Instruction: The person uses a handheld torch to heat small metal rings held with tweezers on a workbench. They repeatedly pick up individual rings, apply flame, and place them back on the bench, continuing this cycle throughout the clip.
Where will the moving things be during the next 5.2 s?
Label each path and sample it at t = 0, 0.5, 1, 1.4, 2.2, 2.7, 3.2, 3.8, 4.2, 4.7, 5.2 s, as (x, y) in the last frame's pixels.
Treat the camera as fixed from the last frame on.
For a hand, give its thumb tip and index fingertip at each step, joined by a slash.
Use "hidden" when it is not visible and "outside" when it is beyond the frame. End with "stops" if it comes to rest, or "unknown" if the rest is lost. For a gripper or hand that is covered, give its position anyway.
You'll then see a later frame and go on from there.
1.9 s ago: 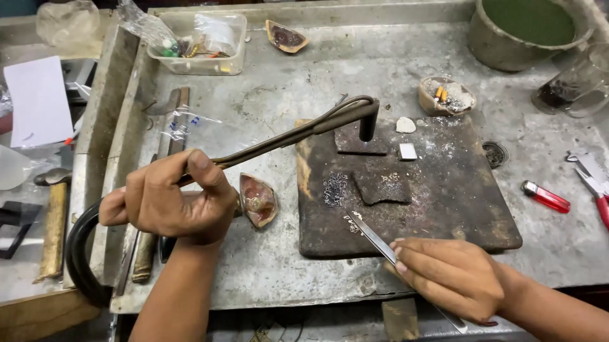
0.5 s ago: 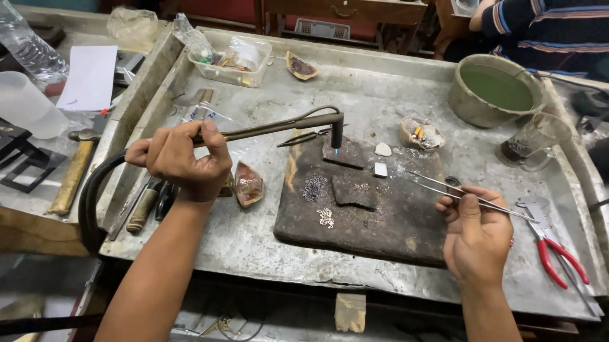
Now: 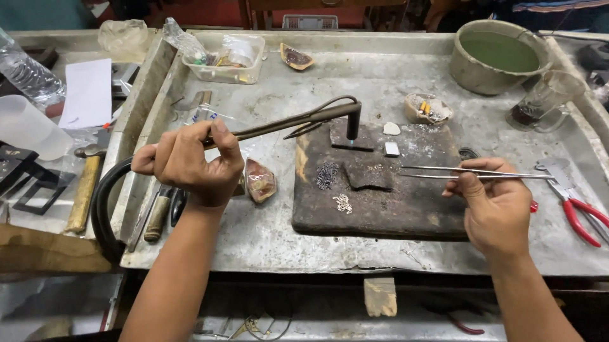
brass gas torch with black hose: (252, 132) (253, 113) (262, 123) (264, 132) (272, 144) (286, 159) (278, 140) (272, 148) (274, 149) (292, 170) (295, 175)
long steel tweezers: (476, 174) (416, 173) (415, 175) (423, 177) (443, 174) (446, 174) (466, 172) (462, 183) (462, 184) (454, 165) (451, 168)
left hand: (208, 123)/(218, 133) (213, 102)/(217, 113) (222, 110)/(220, 125) (222, 118)/(221, 131) (225, 128)/(227, 134) (237, 143)/(235, 145) (231, 119)/(233, 148) (227, 126)/(226, 143) (231, 125)/(230, 152) (239, 157)/(240, 147) (239, 156)/(243, 151)
right hand: (464, 173)/(466, 167) (406, 178)/(402, 176) (401, 181)/(401, 181) (412, 182)/(411, 180) (426, 171)/(433, 174) (428, 174)/(434, 175) (459, 173)/(459, 170) (450, 185)/(448, 185) (450, 185)/(449, 186) (436, 168)/(436, 170) (436, 171)/(437, 171)

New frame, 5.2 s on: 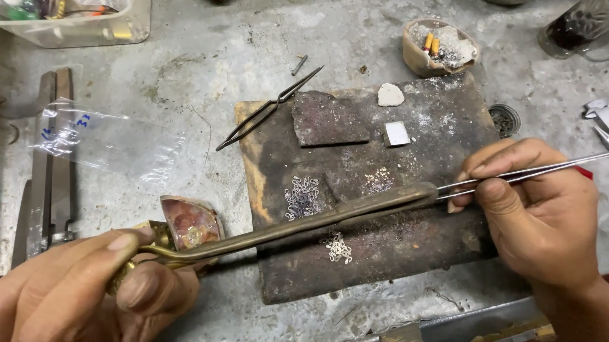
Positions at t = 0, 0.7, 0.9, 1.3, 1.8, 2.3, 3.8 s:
brass gas torch with black hose: (243, 241) (237, 238) (236, 239) (235, 239) (217, 228) (235, 239) (199, 222)
long steel tweezers: (509, 177) (507, 177) (506, 177) (508, 176) (497, 168) (499, 163) (530, 136)
left hand: (114, 247)/(113, 243) (113, 249)/(109, 241) (117, 251)/(109, 239) (111, 247)/(99, 241) (101, 235)/(93, 231) (114, 251)/(105, 237) (46, 241)/(57, 234)
right hand: (483, 183)/(479, 178) (477, 182)/(475, 180) (480, 183)/(478, 180) (478, 182)/(476, 179) (482, 171)/(477, 167) (476, 158)/(472, 171) (503, 132)/(493, 148)

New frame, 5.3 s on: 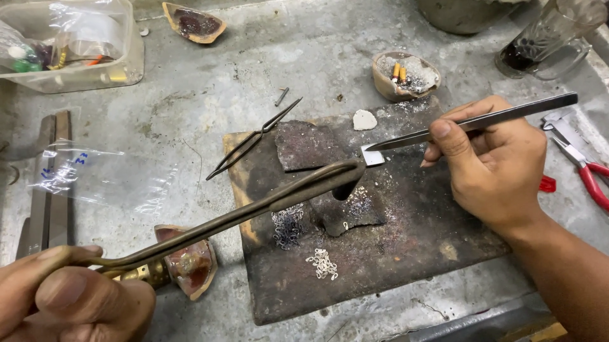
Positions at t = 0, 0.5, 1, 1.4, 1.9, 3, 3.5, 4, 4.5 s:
brass gas torch with black hose: (179, 241) (198, 242) (222, 252) (221, 253) (224, 248) (220, 245) (217, 246) (224, 252) (221, 251)
long steel tweezers: (473, 123) (446, 143) (435, 147) stops
left hand: (50, 263)/(76, 255) (80, 262)/(71, 253) (86, 276)/(81, 275) (91, 283)/(85, 275) (105, 274)/(96, 252) (99, 268)/(82, 263) (96, 273)/(70, 264) (111, 285)/(90, 268) (96, 282)/(81, 268)
right hand: (432, 124)/(438, 126) (428, 145)/(424, 153) (410, 158)/(411, 161) (409, 160)/(409, 165) (411, 156)/(410, 170) (410, 158)/(408, 168) (412, 158)/(411, 164) (411, 159)/(409, 165) (410, 163)/(407, 165)

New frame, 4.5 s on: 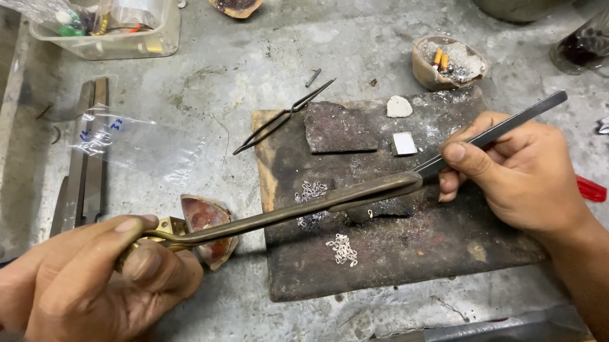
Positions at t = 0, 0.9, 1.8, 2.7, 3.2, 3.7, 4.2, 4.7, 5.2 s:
brass gas torch with black hose: (247, 224) (245, 231) (227, 214) (246, 228) (236, 217) (223, 208) (236, 239) (239, 242) (242, 242)
long steel tweezers: (478, 142) (478, 141) (475, 143) (477, 140) (479, 142) (424, 300) (420, 299) (416, 295) (416, 293)
left hand: (130, 240)/(117, 225) (126, 240)/(115, 232) (107, 216)/(126, 243) (132, 234)/(121, 227) (121, 223)/(118, 217) (89, 220)/(95, 226) (103, 244)/(99, 237) (108, 247)/(97, 240) (110, 245)/(96, 240)
right hand: (450, 154)/(445, 157) (449, 153)/(446, 157) (448, 153)/(446, 156) (450, 151)/(444, 155) (450, 148)/(449, 156) (426, 318)/(436, 292) (420, 318)/(429, 307) (420, 311)/(422, 289) (427, 317)/(423, 283)

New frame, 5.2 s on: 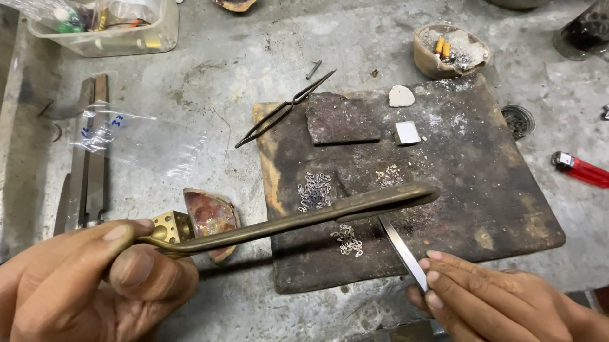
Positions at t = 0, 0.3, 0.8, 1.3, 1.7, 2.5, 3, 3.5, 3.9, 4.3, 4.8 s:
brass gas torch with black hose: (247, 233) (247, 232) (247, 233) (249, 236) (247, 231) (248, 232) (248, 235) (248, 233) (239, 224) (202, 197) (189, 186)
left hand: (116, 237)/(102, 232) (117, 234)/(101, 232) (116, 236)/(97, 234) (118, 237)/(97, 240) (115, 237)/(102, 233) (113, 235)/(101, 234) (114, 239)/(98, 235) (117, 235)/(102, 230) (101, 229)/(108, 229) (128, 216)/(129, 230) (25, 206)/(95, 255)
right hand: (435, 307)/(430, 272) (424, 304)/(428, 287) (430, 309)/(429, 291) (432, 306)/(428, 289) (434, 301)/(433, 285) (435, 299)/(434, 282) (435, 300)/(433, 287) (433, 297)/(431, 285) (435, 307)/(432, 292) (432, 297)/(433, 288) (428, 304)/(439, 297)

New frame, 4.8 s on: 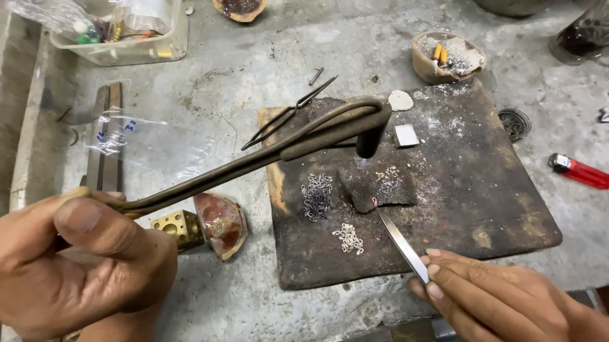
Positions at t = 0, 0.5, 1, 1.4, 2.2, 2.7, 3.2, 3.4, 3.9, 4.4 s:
brass gas torch with black hose: (200, 182) (151, 176) (107, 189) (113, 200) (165, 182) (212, 185) (243, 202) (247, 208) (241, 194) (231, 192)
long steel tweezers: (425, 277) (423, 291) (393, 287) (479, 229) (462, 202) (511, 228) (509, 211) (532, 189) stops
small silver ring link: (374, 201) (374, 201) (321, 189) hidden hidden hidden hidden hidden hidden hidden
left hand: (58, 197)/(115, 245) (13, 209)/(59, 208) outside/(23, 210) outside/(34, 213) (38, 210)/(68, 204) (91, 200)/(105, 207) (126, 212)/(129, 218) (127, 216)/(132, 220) (122, 200)/(152, 238) (148, 207)/(118, 246)
right hand: (426, 298)/(436, 290) (438, 336)/(427, 296) (359, 272)/(378, 266) (449, 234)/(451, 221) (437, 206)/(437, 201) (481, 213)/(500, 215) (495, 205)/(511, 205) (525, 189)/(531, 180) (512, 199)/(506, 191) (504, 200)/(506, 191)

